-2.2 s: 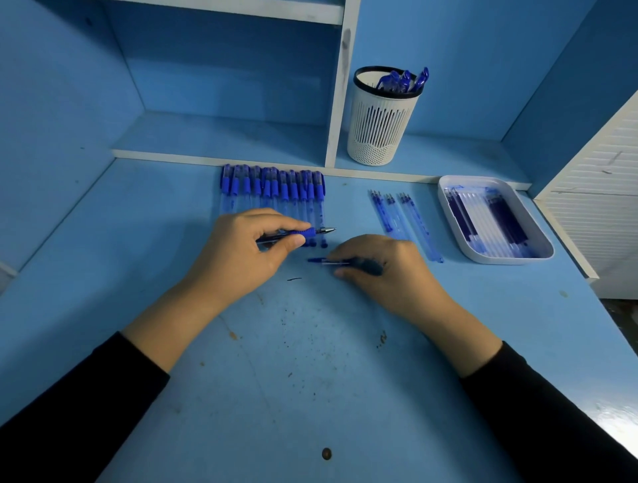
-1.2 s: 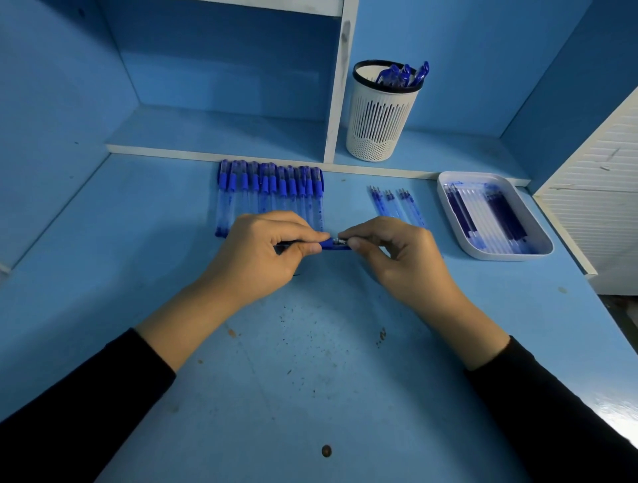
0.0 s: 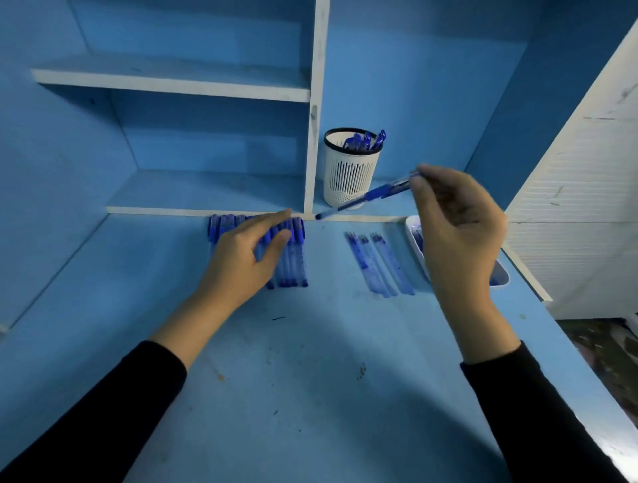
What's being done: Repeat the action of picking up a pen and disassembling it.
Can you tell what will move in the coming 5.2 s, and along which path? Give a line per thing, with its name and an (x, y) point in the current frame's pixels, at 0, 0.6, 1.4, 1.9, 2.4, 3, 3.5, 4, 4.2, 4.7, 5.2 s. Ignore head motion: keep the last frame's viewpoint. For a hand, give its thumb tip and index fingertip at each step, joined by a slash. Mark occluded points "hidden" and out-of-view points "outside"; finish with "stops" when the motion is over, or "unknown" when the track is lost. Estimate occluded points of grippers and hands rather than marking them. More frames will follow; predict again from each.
blue gel pen: (363, 199) (366, 135) hidden hidden hidden hidden hidden hidden hidden hidden hidden
blue pen cap: (398, 186) (371, 125) hidden hidden hidden hidden hidden hidden hidden hidden hidden
blue gel pen: (302, 251) (302, 251) (302, 251) (310, 249) (312, 248) (282, 256) (295, 293) (294, 299) (293, 295) (282, 276) (282, 291)
blue pen cap: (299, 227) (299, 227) (299, 227) (302, 227) (303, 223) (290, 208) (327, 274) (326, 281) (331, 272) (333, 277) hidden
silver pen tip cone: hidden hidden hidden hidden hidden hidden hidden hidden hidden (316, 258) (320, 286)
left hand: (283, 233)/(286, 213) (291, 238)/(283, 213) (278, 251)/(272, 226) (274, 265)/(273, 239) (281, 252)/(280, 229) (285, 240)/(283, 211) (304, 297)/(312, 272) (312, 299)/(323, 272) (306, 296)/(321, 269) (293, 277)/(299, 255) (303, 288)/(308, 271)
right hand: (418, 184)/(418, 174) (380, 109)/(377, 107) (315, 241)/(313, 231) (315, 262)/(305, 250) (320, 261)/(314, 245) (310, 279)/(307, 261) (330, 279)/(334, 267) (335, 282)/(341, 283) (340, 272)/(347, 273) (340, 281)/(345, 274) (329, 277)/(324, 280)

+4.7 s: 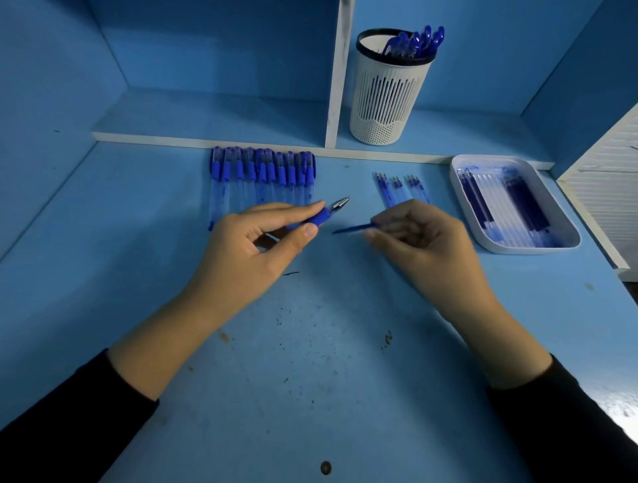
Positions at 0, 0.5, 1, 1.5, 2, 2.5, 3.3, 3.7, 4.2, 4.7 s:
blue gel pen: (296, 226) (296, 245) (300, 249) (297, 247) (296, 246) (286, 234) (292, 247) (286, 236) (302, 243) (301, 213)
blue pen cap: (358, 228) hidden hidden hidden hidden (348, 246) stops
silver pen tip cone: (340, 204) (344, 240) (347, 244) (345, 242) (344, 241) (376, 231) (362, 253) (356, 263) stops
empty pen refill: hidden hidden hidden hidden hidden (334, 227) (347, 244) (369, 218) (396, 198) (388, 207)
left hand: (310, 228)/(319, 200) (322, 242)/(329, 220) (327, 248)/(330, 227) (325, 246)/(330, 227) (321, 244)/(326, 226) (309, 233)/(314, 216) (319, 246)/(324, 230) (314, 235)/(317, 218) (329, 236)/(330, 218) (319, 207)/(324, 188)
right hand: (368, 234)/(374, 226) (356, 230)/(349, 233) (350, 242)/(353, 244) (351, 244)/(352, 243) (352, 248)/(351, 232) (380, 234)/(385, 224) (352, 257)/(356, 237) (414, 214)/(416, 210) (418, 193)/(426, 175) (388, 187)/(379, 169)

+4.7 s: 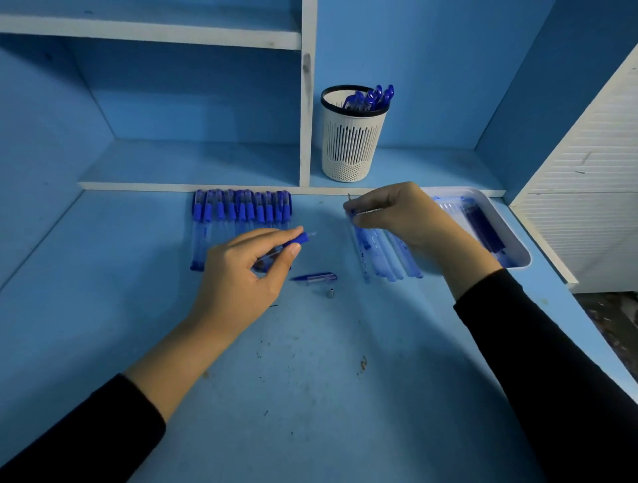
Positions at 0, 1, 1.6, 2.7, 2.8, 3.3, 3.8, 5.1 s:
blue gel pen: (276, 250) (323, 240) (323, 248) (319, 243) (318, 243) (315, 244) (306, 245) (271, 271)
full blue ink refill: hidden hidden (446, 231) (397, 213) (399, 211) (392, 213) (367, 221) (316, 263)
left hand: (292, 243)/(296, 226) (339, 234)/(345, 219) (340, 245)/(347, 227) (335, 238)/(342, 221) (336, 238)/(341, 221) (330, 237)/(335, 220) (324, 238)/(327, 221) (289, 268)/(293, 251)
right hand: (357, 221)/(347, 205) (454, 216)/(446, 208) (459, 234)/(444, 229) (393, 216)/(400, 208) (395, 213)/(403, 207) (381, 222)/(383, 217) (386, 216)/(407, 208) (336, 295)/(328, 287)

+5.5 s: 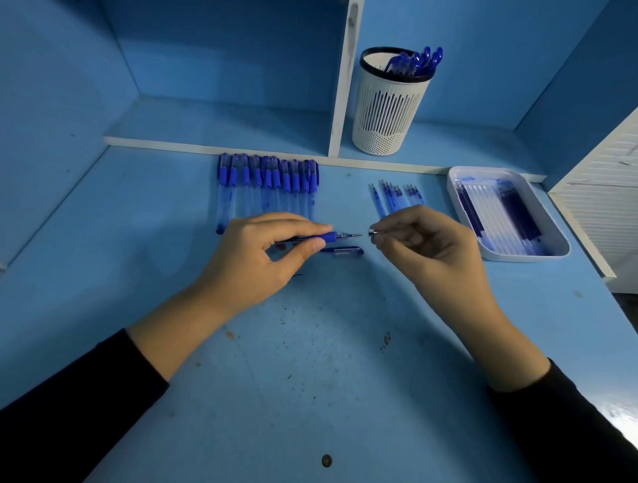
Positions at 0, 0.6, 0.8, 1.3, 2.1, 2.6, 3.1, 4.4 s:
blue gel pen: (298, 240) (307, 247) (307, 246) (304, 244) (307, 250) (286, 228) (290, 235) (366, 201)
blue pen cap: (344, 251) hidden hidden hidden hidden (343, 250) (352, 238) (394, 194)
silver pen tip cone: (373, 234) (352, 247) (356, 245) (349, 244) (347, 249) (327, 219) (334, 234) hidden
left hand: (318, 239)/(325, 223) (327, 248)/(330, 231) (326, 246)/(331, 231) (325, 246)/(328, 230) (326, 247)/(330, 238) (302, 226)/(306, 213) (308, 239)/(315, 226) (313, 202)/(320, 178)
right hand: (379, 239)/(378, 233) (358, 239)/(358, 255) (354, 253)/(355, 233) (357, 247)/(358, 241) (350, 249)/(353, 250) (352, 255)/(346, 242) (368, 233)/(361, 234) (410, 197)/(417, 178)

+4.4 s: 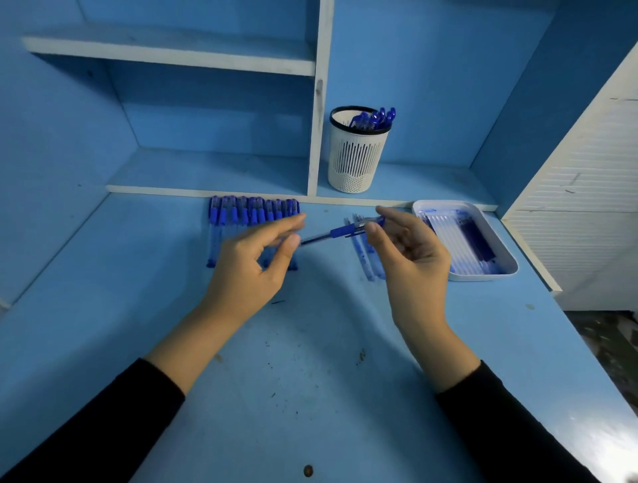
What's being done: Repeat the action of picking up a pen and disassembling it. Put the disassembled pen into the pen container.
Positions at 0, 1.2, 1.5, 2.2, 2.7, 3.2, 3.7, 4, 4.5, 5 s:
blue gel pen: (337, 233) (378, 116) hidden hidden hidden hidden hidden hidden hidden hidden
blue pen cap: (365, 226) (385, 107) hidden hidden hidden hidden hidden hidden hidden hidden
blue gel pen: (295, 224) (295, 224) (295, 224) (296, 233) (321, 237) (306, 239) (285, 248) (290, 280) (291, 291) (289, 282)
blue pen cap: (294, 207) (294, 207) (294, 207) (295, 209) (313, 213) (297, 195) (312, 210) (328, 260) (326, 274) (332, 259)
left hand: (292, 235)/(298, 215) (290, 219)/(284, 199) (279, 216)/(280, 196) (276, 244)/(277, 221) (274, 240)/(275, 220) (296, 228)/(292, 199) (296, 244)/(298, 220) (309, 283)/(314, 267) (310, 290)/(317, 277) (309, 284)/(319, 257)
right hand: (372, 228)/(377, 212) (378, 104)/(376, 101) (353, 171)/(345, 166) (303, 246)/(292, 235) (331, 251)/(321, 243) (316, 264)/(315, 247) (345, 249)/(343, 232) (328, 265)/(330, 249) (333, 276)/(332, 272) (342, 257)/(343, 250)

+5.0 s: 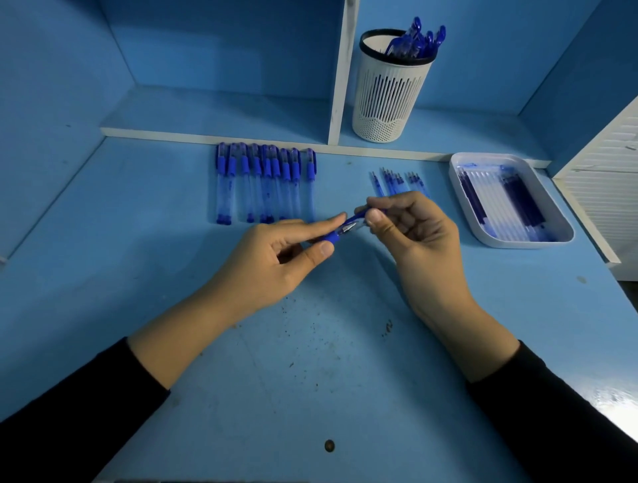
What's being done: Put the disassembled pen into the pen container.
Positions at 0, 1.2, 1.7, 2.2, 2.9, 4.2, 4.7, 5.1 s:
blue gel pen: (310, 245) (300, 241) (299, 245) (298, 244) (297, 244) (293, 241) (292, 231) (321, 229)
blue pen cap: (357, 219) hidden hidden hidden hidden (347, 242) stops
silver pen tip cone: (349, 228) (343, 237) (342, 238) (342, 239) (347, 237) (352, 257) stops
empty pen refill: hidden hidden hidden hidden hidden (343, 237) (364, 213) (408, 181)
left hand: (331, 247)/(344, 216) (323, 245)/(332, 225) (325, 244)/(332, 228) (325, 242)/(333, 223) (322, 243)/(328, 226) (317, 241)/(328, 223) (317, 232)/(322, 211) (345, 224)/(349, 199)
right hand: (370, 217)/(372, 209) (351, 229)/(348, 240) (346, 240)/(345, 242) (345, 243)/(348, 239) (349, 248)/(352, 233) (364, 244)/(368, 233) (397, 211)/(398, 203) (422, 184)/(428, 164)

